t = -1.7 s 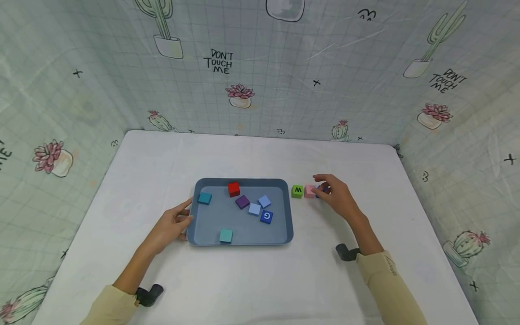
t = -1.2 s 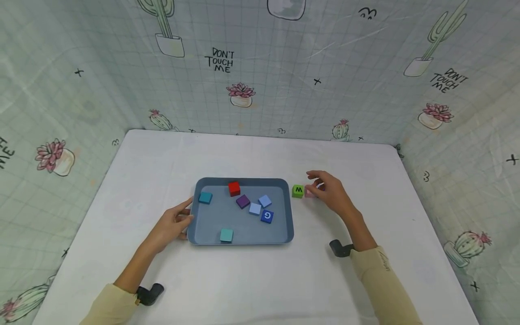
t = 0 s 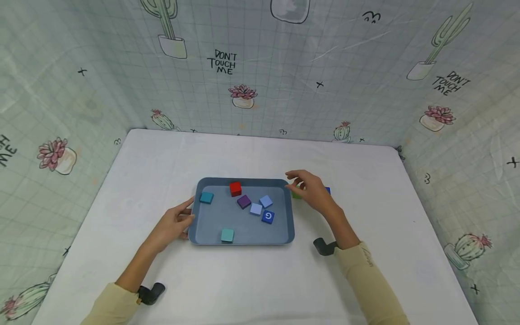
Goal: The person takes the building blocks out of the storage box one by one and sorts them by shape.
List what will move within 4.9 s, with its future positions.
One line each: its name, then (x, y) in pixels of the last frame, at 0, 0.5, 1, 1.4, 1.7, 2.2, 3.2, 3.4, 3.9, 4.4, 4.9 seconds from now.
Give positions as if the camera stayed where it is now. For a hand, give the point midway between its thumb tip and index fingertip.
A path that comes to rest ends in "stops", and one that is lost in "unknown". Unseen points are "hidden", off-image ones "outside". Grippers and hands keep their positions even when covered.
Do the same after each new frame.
right hand: (285, 182) (274, 183) (265, 186) (258, 186) (254, 188) (250, 186) (239, 190) (238, 190) (236, 192) stops

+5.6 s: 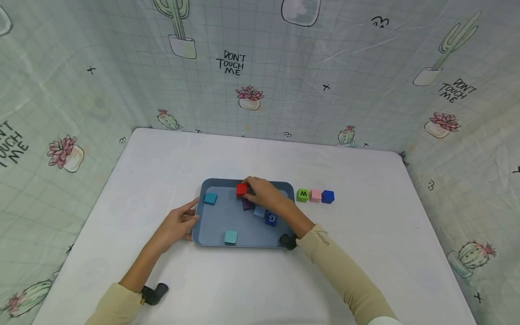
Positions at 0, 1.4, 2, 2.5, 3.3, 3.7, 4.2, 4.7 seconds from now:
red cube block: (241, 190) (266, 184) (270, 184) (276, 185) (290, 180) (294, 180) (299, 182) (305, 182)
right hand: (241, 191) (265, 186) (270, 185) (276, 185) (291, 181) (295, 181) (299, 183) (307, 183)

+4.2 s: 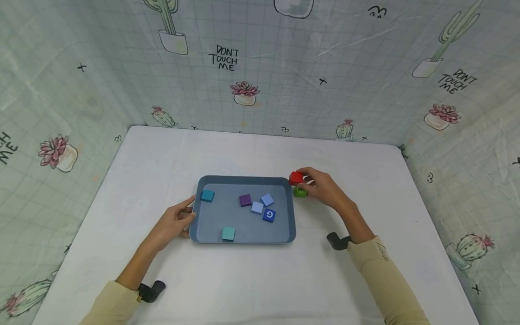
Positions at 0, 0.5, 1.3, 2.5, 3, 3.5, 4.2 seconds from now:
red cube block: (296, 179) (303, 179) (316, 179) (334, 180) (342, 181) (344, 186) (341, 192)
right hand: (296, 180) (304, 180) (317, 180) (336, 180) (343, 181) (344, 185) (341, 192)

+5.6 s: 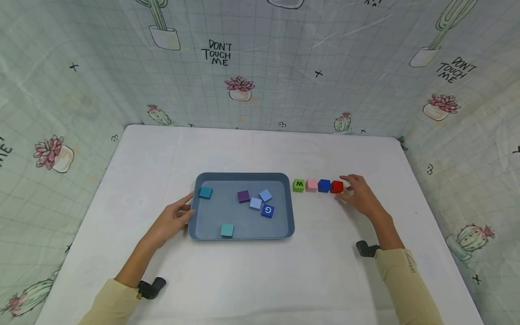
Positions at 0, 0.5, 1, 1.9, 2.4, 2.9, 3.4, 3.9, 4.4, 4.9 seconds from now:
right hand: (338, 186) (338, 178) (323, 180) (301, 188) (300, 189) (297, 189) (295, 190) (285, 192) (266, 201) (253, 205)

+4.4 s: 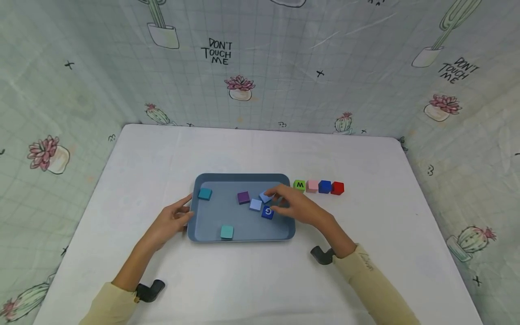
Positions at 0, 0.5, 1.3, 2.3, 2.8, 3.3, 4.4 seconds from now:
right hand: (268, 203) (255, 208) (244, 215) (233, 225) (230, 227) stops

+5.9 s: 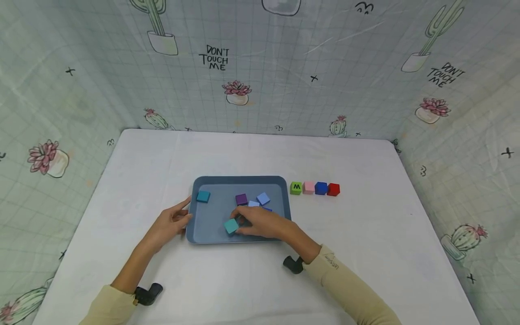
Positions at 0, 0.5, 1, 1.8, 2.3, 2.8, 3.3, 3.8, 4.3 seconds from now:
light teal cube block: (232, 227) (234, 224) (237, 223) (247, 219) (249, 218) (254, 214) (262, 209) (267, 205) (270, 205)
right hand: (232, 227) (235, 225) (238, 223) (248, 219) (251, 219) (257, 215) (264, 210) (268, 205) (272, 205)

